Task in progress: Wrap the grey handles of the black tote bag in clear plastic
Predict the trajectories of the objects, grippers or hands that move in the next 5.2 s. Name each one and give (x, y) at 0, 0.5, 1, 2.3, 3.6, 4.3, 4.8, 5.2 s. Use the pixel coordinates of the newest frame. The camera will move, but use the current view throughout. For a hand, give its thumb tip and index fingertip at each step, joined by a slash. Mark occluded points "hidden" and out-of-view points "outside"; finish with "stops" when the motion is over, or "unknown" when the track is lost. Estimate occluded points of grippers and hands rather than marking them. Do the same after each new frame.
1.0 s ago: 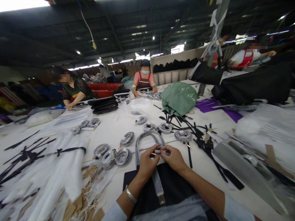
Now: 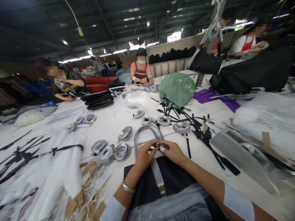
left hand: (158, 148)/(159, 142) (156, 150)/(159, 141) (156, 149)/(159, 144) (158, 146)/(156, 144) (161, 150)/(160, 152) (158, 149)/(158, 146) (159, 150)/(161, 148) (159, 152)/(161, 149)
right hand: (160, 148)/(156, 145) (159, 146)/(160, 145) (164, 142)/(163, 145) (162, 147)/(161, 145) (163, 146)/(163, 145) (163, 146)/(161, 146) (164, 147)/(164, 146) (163, 146)/(165, 147)

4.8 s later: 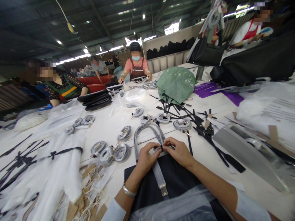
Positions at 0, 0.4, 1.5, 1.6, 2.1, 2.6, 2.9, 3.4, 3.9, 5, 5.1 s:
small clear plastic sleeve: (160, 149) (160, 149) (158, 148) (159, 148) (159, 152) (158, 146) (158, 146) (158, 148) (161, 157) (180, 171) (186, 169)
left hand: (159, 150)/(160, 147) (159, 152)/(161, 149) (160, 148)/(158, 147) (159, 149)/(158, 148) (160, 153)/(162, 151) (158, 145)/(156, 145) (158, 145)/(155, 145) (157, 149)/(156, 148) (160, 161)/(160, 160) (166, 205)/(161, 180) (166, 205)/(161, 180)
right hand: (164, 146)/(164, 145) (163, 145)/(165, 146) (167, 149)/(167, 149) (167, 148)/(167, 148) (168, 141)/(166, 143) (164, 146)/(168, 146) (165, 149)/(164, 149) (168, 145)/(167, 143) (170, 139)/(171, 145) (174, 164)/(169, 155) (177, 159)/(171, 150)

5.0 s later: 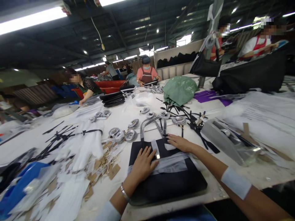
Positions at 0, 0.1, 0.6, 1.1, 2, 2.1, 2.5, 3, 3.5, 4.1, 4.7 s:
small clear plastic sleeve: (171, 147) (174, 145) (166, 149) (164, 140) (155, 130) (153, 131) (156, 137) (155, 137) (155, 137) (154, 137) hidden
left hand: (158, 162)/(157, 150) (158, 161)/(157, 150) (155, 157)/(155, 150) (154, 139)/(157, 136) (155, 138)/(155, 138) (154, 142)/(154, 138) (156, 144)/(156, 138) (155, 142)/(157, 137) (154, 142)/(156, 138) stops
right hand: (167, 140)/(165, 137) (168, 136)/(166, 134) (173, 139)/(166, 138) (167, 139)/(163, 139) (158, 131)/(157, 130) (157, 133)/(156, 132) (159, 137)/(158, 138) (160, 139)/(158, 139) (160, 139)/(158, 139) (156, 136)/(156, 137) (159, 142)/(153, 138)

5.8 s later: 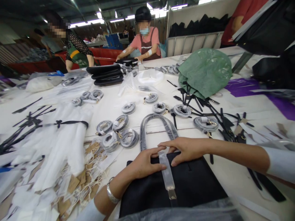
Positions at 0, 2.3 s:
black tote bag with grey handles: (173, 198) (156, 157)
right hand: (174, 167)/(158, 145) (174, 161)/(168, 153)

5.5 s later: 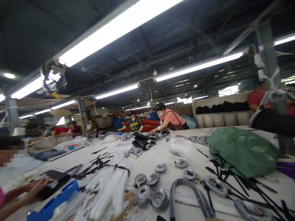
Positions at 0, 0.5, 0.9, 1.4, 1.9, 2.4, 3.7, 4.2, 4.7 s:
black tote bag with grey handles: (164, 219) (164, 219) (164, 219) (164, 219) outside outside outside outside outside

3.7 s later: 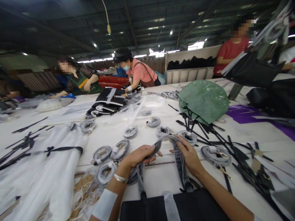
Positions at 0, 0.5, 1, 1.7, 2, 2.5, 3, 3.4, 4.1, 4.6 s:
black tote bag with grey handles: (173, 210) (176, 208) (185, 211) (183, 214) (182, 212) (179, 203) (185, 192) (190, 192) (176, 207) (177, 213)
left hand: (156, 146)/(162, 157) (150, 136)/(155, 148) (155, 136)/(154, 138) (152, 135)/(153, 135) (152, 137)/(150, 130) (154, 137)/(154, 131) (143, 126)/(153, 130) (154, 135)/(155, 133) (150, 139)/(150, 138) (149, 151)/(151, 136)
right hand: (178, 142)/(175, 136) (181, 140)/(173, 145) (176, 145)/(172, 149) (173, 147)/(173, 146) (172, 148)/(168, 144) (175, 144)/(170, 141) (169, 156)/(166, 152) (175, 149)/(168, 146) (175, 150)/(171, 143) (173, 156)/(169, 144)

